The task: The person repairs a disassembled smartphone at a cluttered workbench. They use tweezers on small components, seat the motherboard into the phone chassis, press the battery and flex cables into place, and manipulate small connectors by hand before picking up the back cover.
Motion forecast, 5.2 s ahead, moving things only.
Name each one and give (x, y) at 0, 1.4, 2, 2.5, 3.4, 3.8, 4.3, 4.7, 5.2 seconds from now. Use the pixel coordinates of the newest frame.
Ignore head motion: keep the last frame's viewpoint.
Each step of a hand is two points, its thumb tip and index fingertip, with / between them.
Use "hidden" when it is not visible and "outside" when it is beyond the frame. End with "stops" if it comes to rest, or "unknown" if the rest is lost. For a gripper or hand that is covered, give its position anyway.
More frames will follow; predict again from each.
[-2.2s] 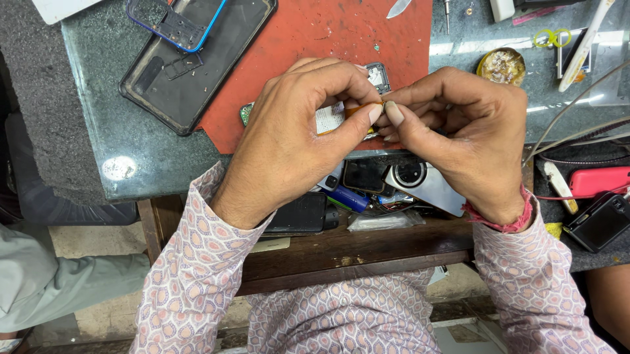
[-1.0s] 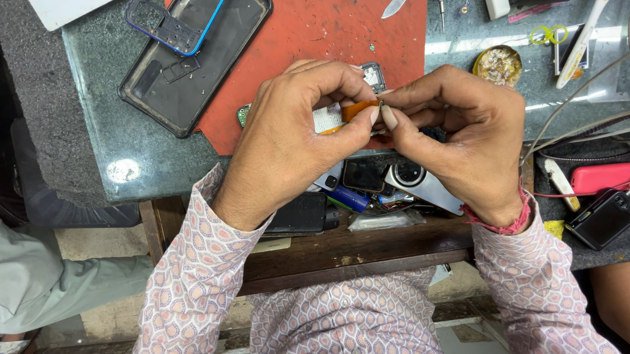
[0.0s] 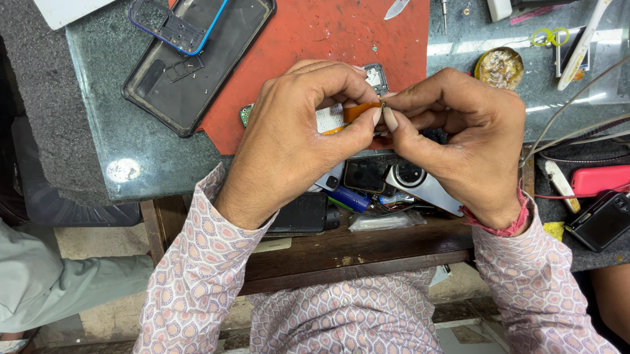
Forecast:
opened smartphone with exposed motherboard and yellow-edged battery: (315, 113) (315, 113) (315, 113) (311, 121) (354, 85) (384, 51) (371, 73) (375, 86) (380, 91)
left hand: (374, 121)/(363, 106) (367, 101)/(367, 94) (371, 102)/(374, 81) (260, 152)/(233, 106) (291, 135)/outside (404, 81)/(392, 23) (374, 86)/(351, 7) (374, 105)/(348, 30) (379, 111)/(360, 30)
right hand: (393, 121)/(396, 105) (411, 96)/(395, 91) (386, 129)/(391, 110) (327, 143)/(320, 125) (384, 89)/(424, 80) (416, 83)/(463, 80) (434, 73)/outside (410, 90)/(436, 22) (410, 89)/(440, 35)

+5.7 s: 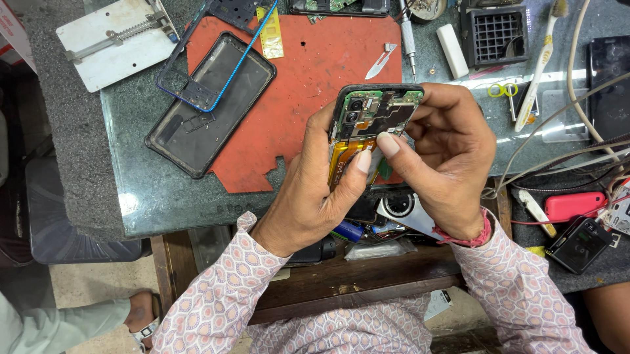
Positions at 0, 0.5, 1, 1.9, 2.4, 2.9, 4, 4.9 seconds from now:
opened smartphone with exposed motherboard and yellow-edged battery: (365, 143) (370, 159) (382, 182) (385, 183) (367, 166) (361, 162) (358, 154) (363, 156)
left hand: (365, 157)/(347, 97) (372, 178)/(351, 131) (386, 218)/(367, 161) (393, 215)/(371, 162) (366, 179)/(354, 144) (362, 171)/(345, 138) (357, 153)/(345, 126) (348, 151)/(349, 121)
right hand: (387, 139)/(408, 101) (391, 168)/(425, 121) (406, 165)/(430, 140) (406, 178)/(433, 144) (386, 175)/(421, 142) (387, 166)/(417, 106) (371, 149)/(394, 97) (369, 144)/(393, 93)

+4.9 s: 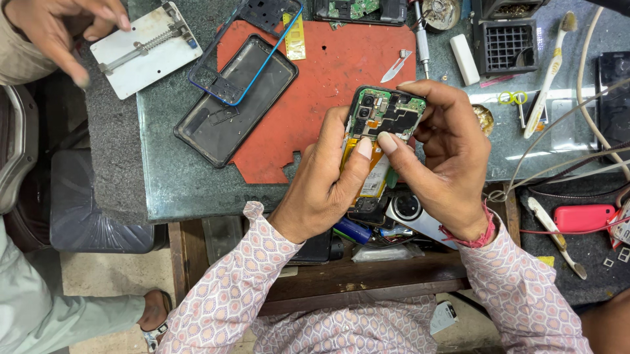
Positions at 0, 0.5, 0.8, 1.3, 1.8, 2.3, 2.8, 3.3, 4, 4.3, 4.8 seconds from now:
opened smartphone with exposed motherboard and yellow-edged battery: (378, 149) (379, 150) (381, 149) (379, 151) (381, 149) (382, 151) (375, 149) (376, 144) (376, 130) stops
left hand: (364, 144)/(366, 117) (366, 144)/(369, 119) (370, 145)/(375, 121) (369, 148)/(372, 105) (373, 152)/(376, 108) (369, 148)/(373, 120) (354, 142)/(371, 112) (370, 145)/(365, 100) (368, 163)/(345, 80) (367, 164)/(344, 77) (364, 163)/(339, 75)
right hand: (384, 139)/(408, 92) (385, 142)/(413, 94) (386, 144)/(417, 99) (385, 139)/(414, 98) (383, 141)/(411, 100) (383, 148)/(415, 103) (410, 118)/(424, 73) (386, 133)/(413, 80) (363, 152)/(382, 115) (362, 151)/(383, 120) (364, 152)/(388, 120)

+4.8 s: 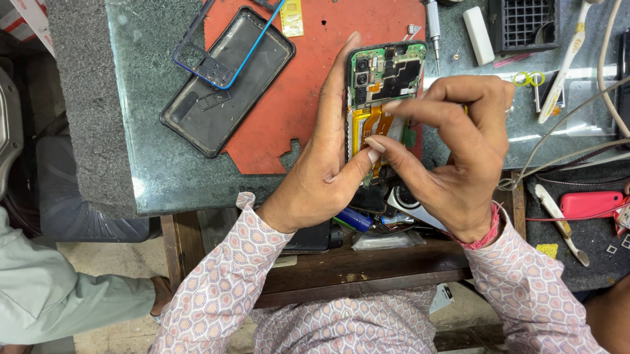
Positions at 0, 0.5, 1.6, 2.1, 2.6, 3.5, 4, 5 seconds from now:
opened smartphone with exposed motherboard and yellow-edged battery: (382, 115) (382, 115) (384, 129) (384, 128) (376, 115) (357, 96) (326, 141) (348, 140)
left hand: (368, 152)/(342, 53) (369, 152)/(344, 55) (358, 162)/(346, 58) (359, 163)/(349, 56) (361, 149)/(349, 47) (358, 139)/(340, 49) (328, 165)/(280, 94) (395, 153)/(402, 145)
right hand: (369, 141)/(397, 106) (371, 142)/(386, 109) (382, 142)/(375, 116) (387, 153)/(386, 140) (382, 161)/(384, 137) (386, 142)/(375, 130) (376, 146)/(366, 135) (432, 148)/(427, 132)

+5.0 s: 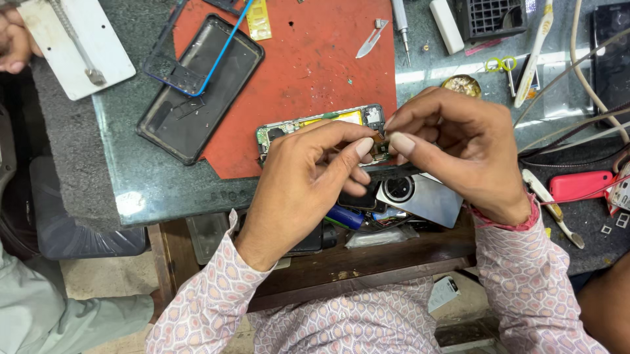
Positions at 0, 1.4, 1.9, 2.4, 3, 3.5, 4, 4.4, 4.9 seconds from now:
right hand: (401, 139)/(395, 123) (391, 150)/(391, 140) (391, 151)/(391, 143) stops

